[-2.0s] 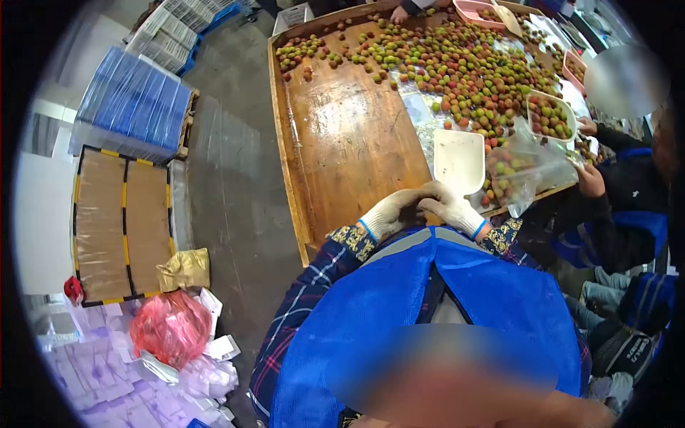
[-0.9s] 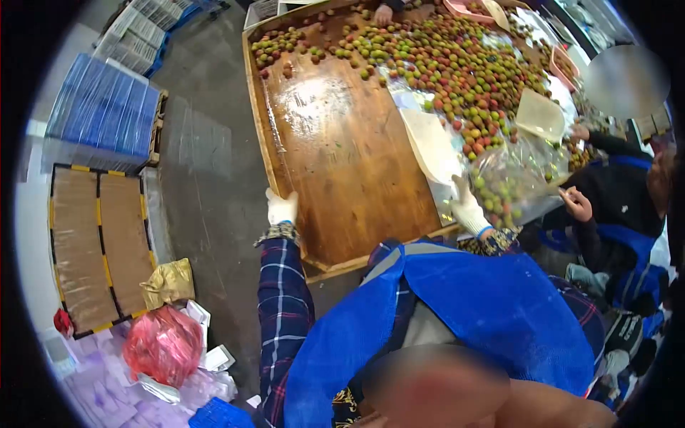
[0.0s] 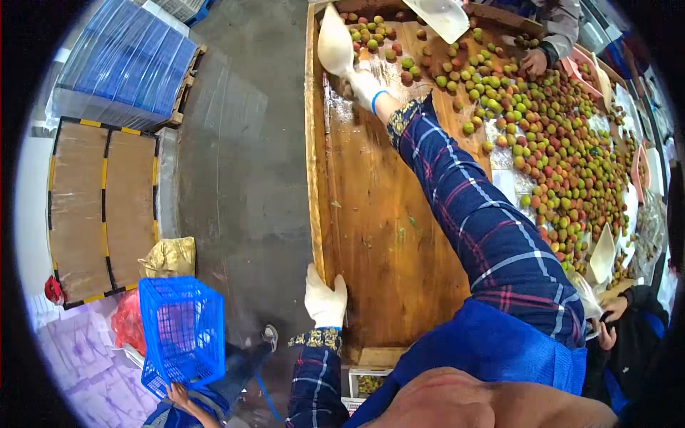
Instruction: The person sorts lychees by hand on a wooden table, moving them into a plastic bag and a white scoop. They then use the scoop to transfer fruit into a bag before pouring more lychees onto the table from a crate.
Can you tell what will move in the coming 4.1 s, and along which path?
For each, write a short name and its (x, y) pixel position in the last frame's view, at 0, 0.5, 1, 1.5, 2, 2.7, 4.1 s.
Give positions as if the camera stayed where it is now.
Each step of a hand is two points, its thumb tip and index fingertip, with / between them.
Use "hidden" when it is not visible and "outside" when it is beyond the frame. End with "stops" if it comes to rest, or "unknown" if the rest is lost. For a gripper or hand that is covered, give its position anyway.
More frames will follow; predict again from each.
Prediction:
white plastic scoop: (335, 45) (454, 71) (583, 192) (478, 304) (438, 291) (447, 318) (530, 195)
left hand: (337, 277)/(311, 265) (336, 280)/(311, 266) (336, 281)/(309, 268) (338, 311)/(300, 296) (349, 355)/(321, 345) (351, 356)/(322, 344) (350, 350)/(316, 336)
right hand: (342, 65)/(338, 74) (449, 103)/(444, 99) (575, 214)/(567, 215) (499, 341)/(509, 320) (475, 321)/(472, 304) (469, 337)/(465, 318) (527, 239)/(531, 220)

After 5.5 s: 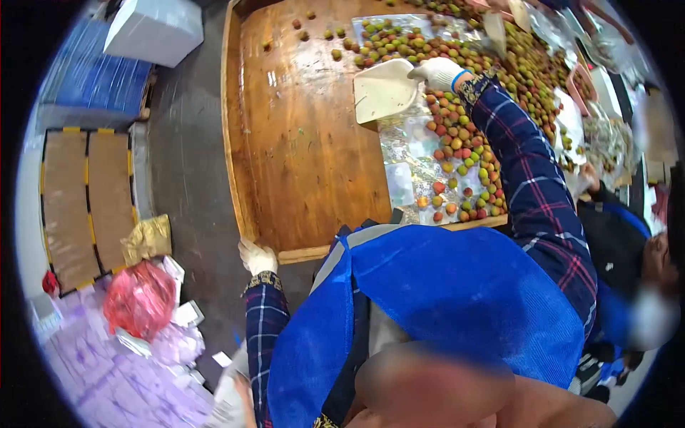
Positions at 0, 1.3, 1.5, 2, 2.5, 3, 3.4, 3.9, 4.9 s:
white plastic scoop: (384, 91) (217, 99) (172, 114) (197, 149) (299, 80) (349, 45) (463, 41) (502, 46) (519, 76)
right hand: (429, 80)/(410, 75) (258, 76)/(242, 79) (213, 98)/(203, 98) (233, 145)/(240, 141) (315, 110)/(327, 91) (359, 75)/(365, 66) (465, 71)/(467, 75) (502, 78)/(500, 84) (518, 98)/(516, 99)

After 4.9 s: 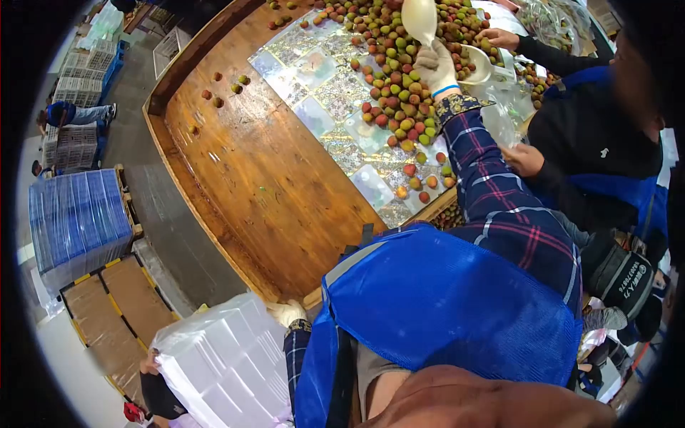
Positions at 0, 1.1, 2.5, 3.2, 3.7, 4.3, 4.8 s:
white plastic scoop: (420, 18) (360, 35) (300, 96) (293, 100) (248, 170) (308, 119) (241, 212)
red lychee: hidden hidden (334, 106) (316, 138) (293, 232) (324, 240) hidden
left hand: (289, 302)/(263, 303) (288, 301)/(264, 302) (286, 301)/(264, 301) (286, 301)/(264, 302) (286, 301)/(265, 302) (338, 248)/(334, 245) (302, 258)/(290, 253)
right hand: (432, 40)/(430, 42) (387, 55)/(383, 42) (316, 75)/(305, 84) (301, 90)/(301, 88) (254, 145)/(250, 144) (326, 87)/(320, 88) (250, 190)/(248, 188)

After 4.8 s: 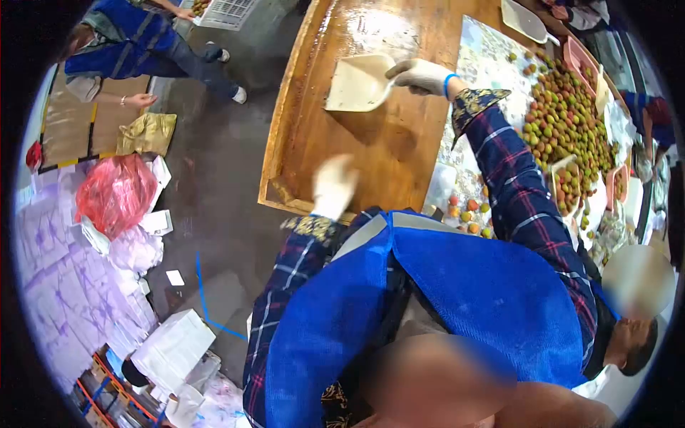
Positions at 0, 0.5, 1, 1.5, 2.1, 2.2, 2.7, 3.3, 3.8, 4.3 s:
white plastic scoop: (361, 83) (336, 81) (261, 93) (289, 127) (491, 129) (496, 118) (498, 124) (500, 142) (502, 150) (513, 136)
left hand: (354, 172)/(347, 157) (269, 181)/(259, 180) (262, 183)/(251, 180) (276, 233)/(270, 236) (275, 216)/(264, 213) (277, 214)/(267, 210) (277, 232)/(271, 229) (270, 222)/(268, 220) (274, 216)/(275, 216) (272, 211)/(269, 206)
right hand: (396, 82)/(388, 79) (368, 86)/(361, 83) (301, 138)/(287, 126) (346, 186)/(330, 181) (469, 178)/(472, 168) (468, 164)/(471, 158) (467, 173)/(470, 166) (470, 189)/(475, 179) (469, 196)/(473, 187) (471, 199)/(479, 187)

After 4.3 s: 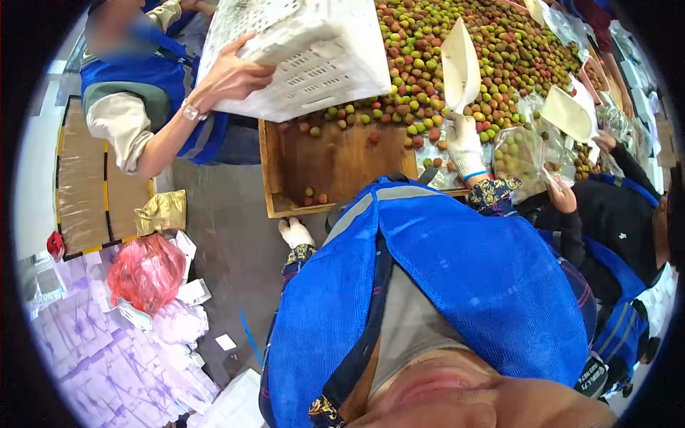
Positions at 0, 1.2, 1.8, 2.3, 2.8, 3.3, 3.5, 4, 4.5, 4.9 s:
white plastic scoop: (460, 68) (443, 108) (424, 104) (340, 165) (331, 153) stops
left hand: (292, 217)/(288, 216) (358, 157)/(356, 157) (391, 150)/(390, 141) (321, 154)/(318, 141) (307, 180)/(297, 182) (329, 172)/(315, 167) (349, 151)/(342, 143) (421, 134)/(417, 131) (387, 115)/(385, 115) (397, 115)/(402, 116)
right hand: (449, 126)/(449, 113) (460, 149)/(459, 137) (453, 149)/(447, 133) (346, 139)/(324, 130) (432, 154)/(432, 153) (393, 86)/(389, 85) (395, 88)/(391, 82) (401, 94)/(402, 94) (392, 107)/(391, 110) (401, 108)/(399, 109)

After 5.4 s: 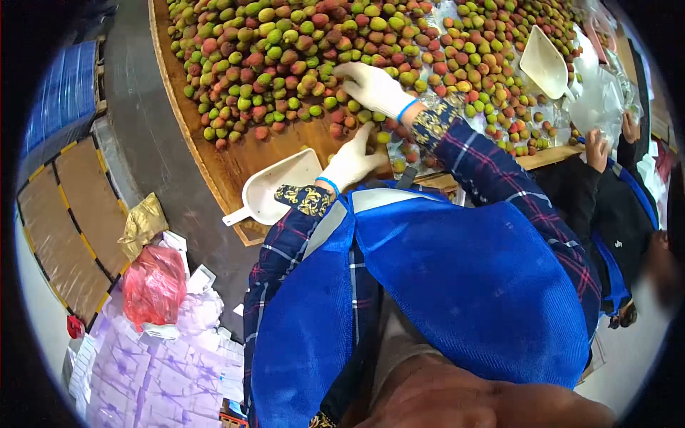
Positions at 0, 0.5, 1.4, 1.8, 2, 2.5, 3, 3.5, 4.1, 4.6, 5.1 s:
left hand: (382, 156)/(367, 126) (336, 127)/(327, 113) (371, 113)/(360, 90) (297, 36)/(294, 34) (302, 49)/(301, 40) (351, 106)/(356, 102) (365, 99)/(364, 90) (393, 121)/(385, 105) (370, 98)/(367, 91) (363, 91)/(377, 98) (404, 133)/(401, 112)
right hand: (345, 83)/(338, 71) (340, 107)/(341, 102) (385, 95)/(373, 94) (387, 108)/(371, 98) (380, 110)/(367, 103) (372, 104)/(366, 99) (376, 98)/(375, 95) (415, 8)/(422, 9) (379, 99)/(370, 99) (379, 104)/(373, 95) (388, 51)/(382, 48)

